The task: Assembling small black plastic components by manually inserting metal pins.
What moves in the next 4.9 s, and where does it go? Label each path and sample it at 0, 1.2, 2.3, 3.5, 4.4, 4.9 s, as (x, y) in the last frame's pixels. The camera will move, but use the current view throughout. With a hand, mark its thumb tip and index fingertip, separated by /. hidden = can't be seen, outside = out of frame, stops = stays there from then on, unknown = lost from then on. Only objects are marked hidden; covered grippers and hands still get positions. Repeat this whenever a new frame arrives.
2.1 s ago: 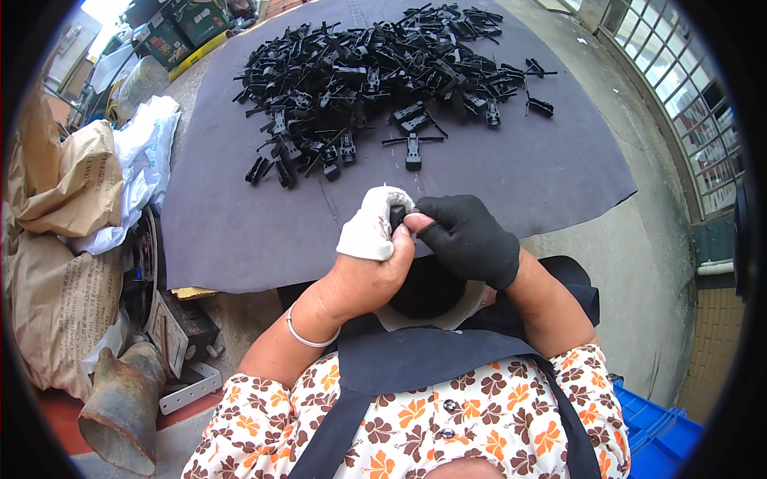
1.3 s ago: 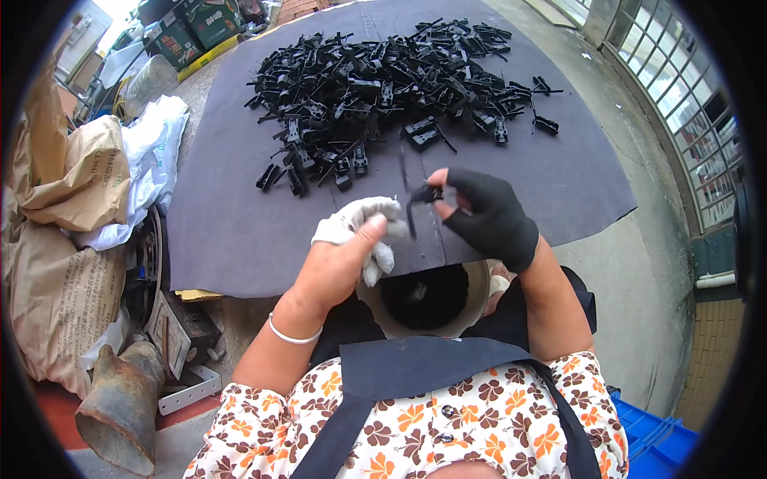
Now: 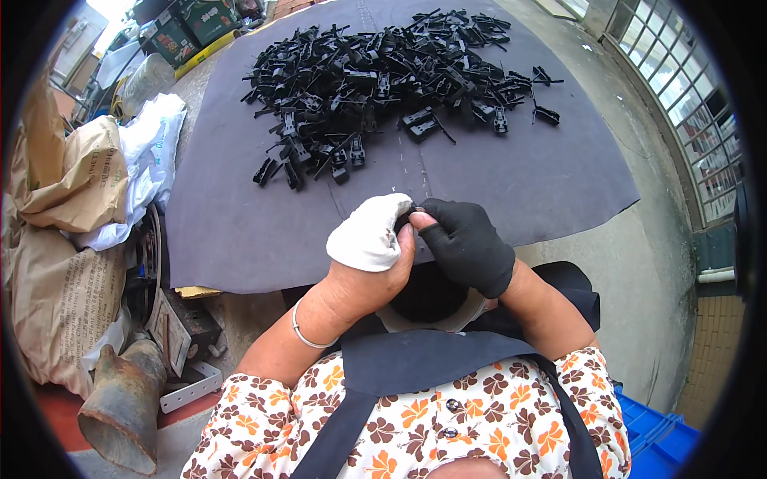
bunch of black plastic clips: (321, 154) (321, 154) (369, 152) (363, 160) stops
black plastic clip: hidden hidden hidden (411, 210) (418, 227) (402, 222)
small flat metal tool: hidden hidden hidden (433, 239) (434, 201) (414, 211)
left hand: (405, 225)/(408, 203) (411, 232)/(413, 213) (338, 158)/(348, 129) (405, 206)/(410, 195) (414, 234)/(421, 214) (406, 231)/(401, 202)
right hand: (416, 218)/(413, 220) (422, 226)/(421, 229) (447, 199)/(456, 203) (407, 240)/(419, 226) (417, 214)/(427, 204) (411, 221)/(401, 219)

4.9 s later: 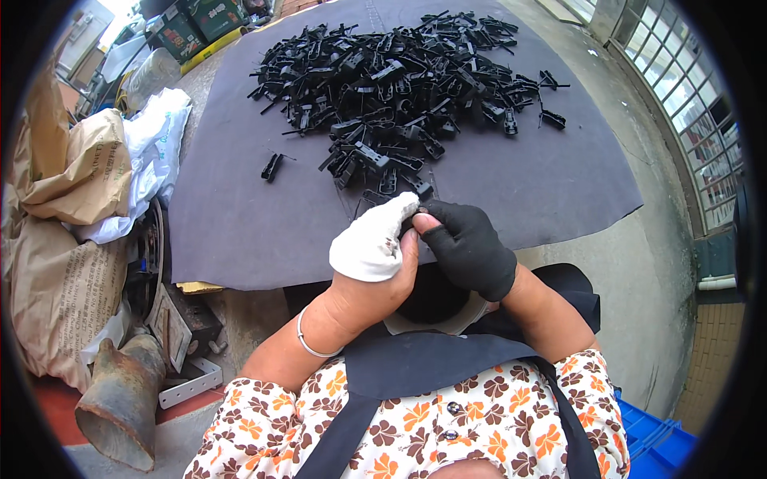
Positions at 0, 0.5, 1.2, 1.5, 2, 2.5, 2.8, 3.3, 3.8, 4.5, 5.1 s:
black plastic clip: (409, 222) (386, 207) (413, 230) hidden hidden hidden hidden hidden hidden hidden hidden
black plastic clip: hidden hidden hidden hidden hidden (441, 221) (463, 204) (416, 246) (433, 216) (423, 227) (428, 224)
black plastic clip: hidden hidden hidden hidden (422, 191) (465, 135) (501, 111) (496, 114) hidden hidden hidden
small flat metal tool: (421, 211) (435, 225) hidden hidden hidden hidden hidden (446, 241) (441, 268) (438, 212) (443, 208)
left hand: (413, 231)/(408, 202) (396, 217)/(397, 184) (420, 249)/(418, 220) (371, 193)/(388, 163) (402, 196)/(413, 166) (416, 222)/(418, 204) (455, 220)/(465, 202) (411, 223)/(425, 225) (427, 228)/(431, 208) (428, 231)/(425, 203) (433, 230)/(432, 203)
right hand: (417, 221)/(407, 219) (429, 234)/(427, 220) (424, 231)/(413, 230) (447, 214)/(455, 222) (423, 204)/(426, 179) (463, 155)/(471, 140) (503, 137)/(509, 122) (440, 253)/(423, 226) (419, 260)/(440, 248) (433, 224)/(419, 218) (440, 221)/(428, 220)

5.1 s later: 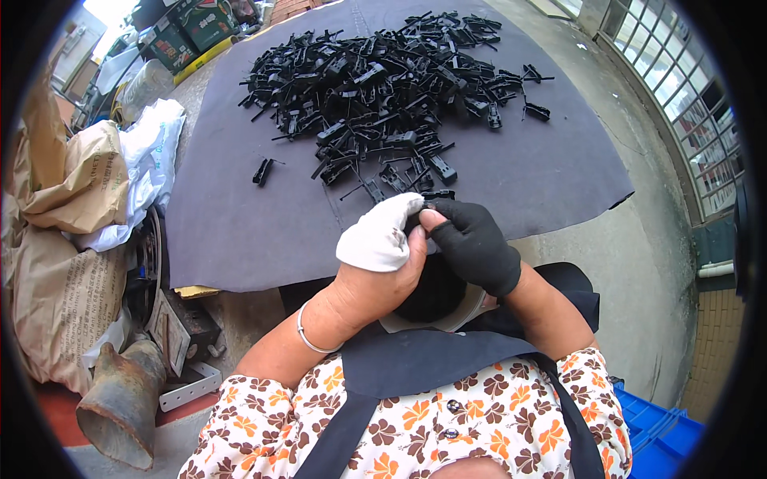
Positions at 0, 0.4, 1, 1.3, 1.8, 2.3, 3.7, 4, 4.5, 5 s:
black plastic clip: (413, 220) (397, 211) (404, 235) (414, 253) hidden hidden hidden hidden hidden hidden
black plastic clip: (439, 195) (439, 195) (439, 195) (439, 195) (447, 226) (427, 224) (402, 217) (403, 225) (399, 263) hidden
small flat metal tool: (428, 205) (441, 225) hidden hidden hidden (445, 216) (441, 227) (426, 226) hidden hidden
left hand: (418, 226)/(416, 200) (401, 219)/(406, 189) (408, 245)/(412, 221) (417, 261)/(419, 228) (432, 231)/(448, 196) (419, 224)/(425, 197) (404, 224)/(409, 191) (409, 240)/(415, 223) (397, 278)/(394, 242) (386, 269)/(390, 248)
right hand: (425, 218)/(414, 217) (431, 233)/(427, 220) (415, 241)/(407, 239) (442, 219)/(446, 205) (459, 236)/(455, 213) (426, 230)/(441, 222) (429, 245)/(428, 228) (425, 238)/(425, 235) (414, 248)/(419, 243) (396, 204)/(396, 182)

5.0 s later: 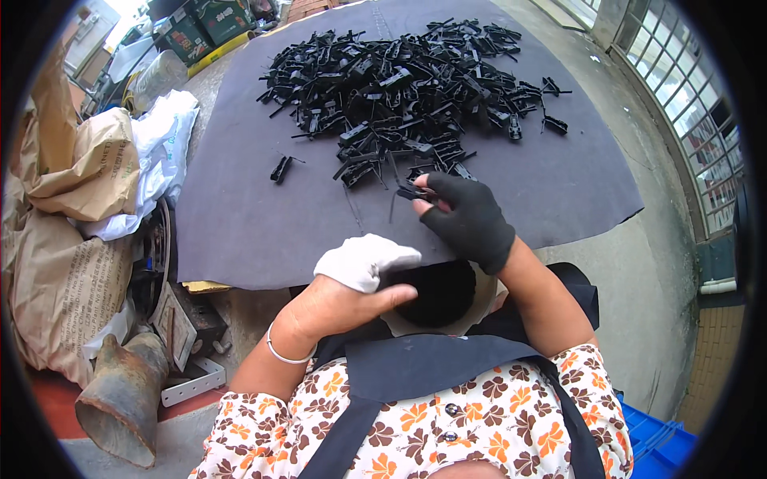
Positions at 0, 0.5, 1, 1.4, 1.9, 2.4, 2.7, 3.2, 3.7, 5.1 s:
black plastic clip: (413, 194) (418, 240) (430, 218) (423, 226) (410, 205) (424, 225) (431, 241) hidden hidden hidden
black plastic clip: (430, 182) (430, 182) (430, 182) (430, 182) (430, 182) (430, 182) (430, 182) (413, 192) (436, 237) (430, 217)
small flat metal tool: hidden hidden (436, 261) (432, 221) (447, 232) (438, 225) (439, 232) (441, 244) (443, 257) (461, 224)
left hand: (406, 273)/(410, 252) (414, 228)/(416, 208) (420, 230)/(422, 210) (424, 241)/(424, 217) (415, 219)/(413, 189) (423, 235)/(431, 215) (424, 253)/(428, 226) (415, 206)/(400, 181) (432, 222)/(431, 208) (422, 227)/(430, 200)
right hand: (417, 209)/(417, 186) (420, 273)/(408, 226) (414, 261)/(432, 250) (432, 232)/(425, 228) (443, 239)/(440, 227) (437, 236)/(434, 232) (437, 244)/(432, 242) (450, 217)/(446, 206) (439, 244)/(432, 239) (444, 232)/(448, 223)

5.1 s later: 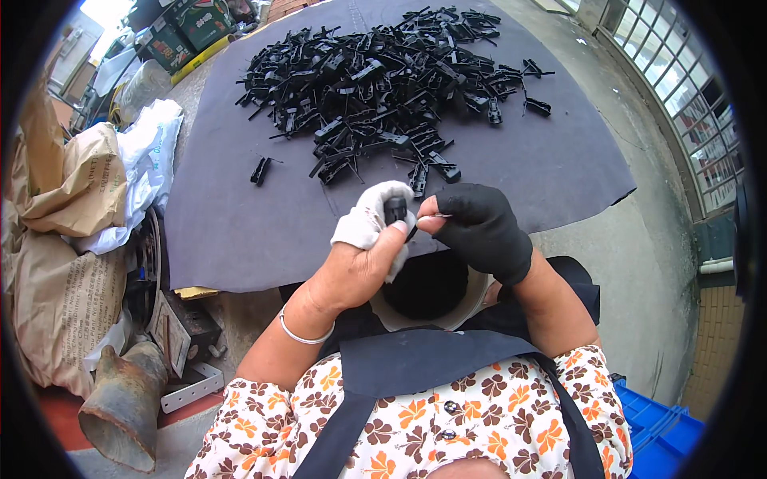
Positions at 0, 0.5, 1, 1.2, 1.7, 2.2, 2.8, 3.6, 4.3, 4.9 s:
black plastic clip: (418, 178) (418, 178) (415, 193) (426, 209) (422, 226) (414, 211) (410, 224) (385, 201) (408, 224) hidden
small flat metal tool: (439, 216) hidden hidden hidden hidden (438, 199) (438, 210) (438, 224) hidden hidden
left hand: (398, 221)/(406, 193) (403, 234)/(404, 211) (386, 240)/(390, 228) (375, 203)/(387, 197) (406, 214)/(416, 205) (417, 226)/(415, 201) (409, 236)/(412, 210) (394, 212)/(390, 190) (412, 236)/(416, 215) (410, 240)/(409, 219)
right hand: (422, 225)/(425, 215) (410, 226)/(403, 226) (418, 211)/(414, 187) (437, 230)/(434, 214) (422, 215)/(412, 195) (421, 210)/(427, 212) (420, 224)/(410, 229) (428, 232)/(428, 222) (421, 230)/(419, 232) (457, 182)/(470, 171)

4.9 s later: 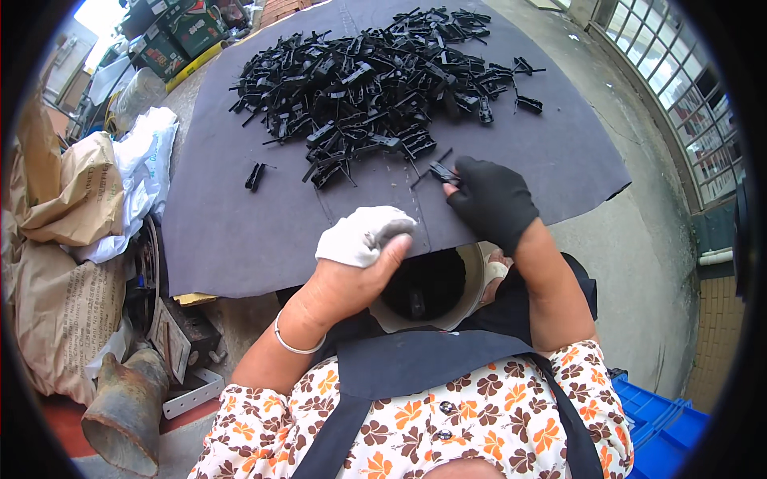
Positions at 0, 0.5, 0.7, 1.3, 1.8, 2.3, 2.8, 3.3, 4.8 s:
black plastic clip: (445, 175) (413, 213) (422, 217) (407, 221) (405, 217) (399, 225) hidden hidden hidden
black plastic clip: (418, 145) (418, 145) (418, 145) (418, 145) (418, 145) (418, 145) (434, 165) (416, 243) (401, 215)
small flat metal tool: hidden (443, 237) (442, 234) (441, 225) (440, 219) hidden hidden hidden (433, 210)
left hand: (406, 242)/(405, 220) (410, 213)/(417, 205) (416, 225)/(420, 201) (413, 231)/(407, 203) (408, 226)/(417, 199) (406, 238)/(408, 213) (391, 218)/(396, 200) (420, 221)/(422, 206) (408, 227)/(415, 207)
right hand: (452, 182)/(464, 171) (424, 245)/(419, 214) (417, 224)/(430, 218) (416, 221)/(407, 220) (425, 230)/(425, 221) (413, 230)/(411, 233) (437, 201)/(442, 191) (421, 237)/(422, 226) (423, 224)/(423, 218)

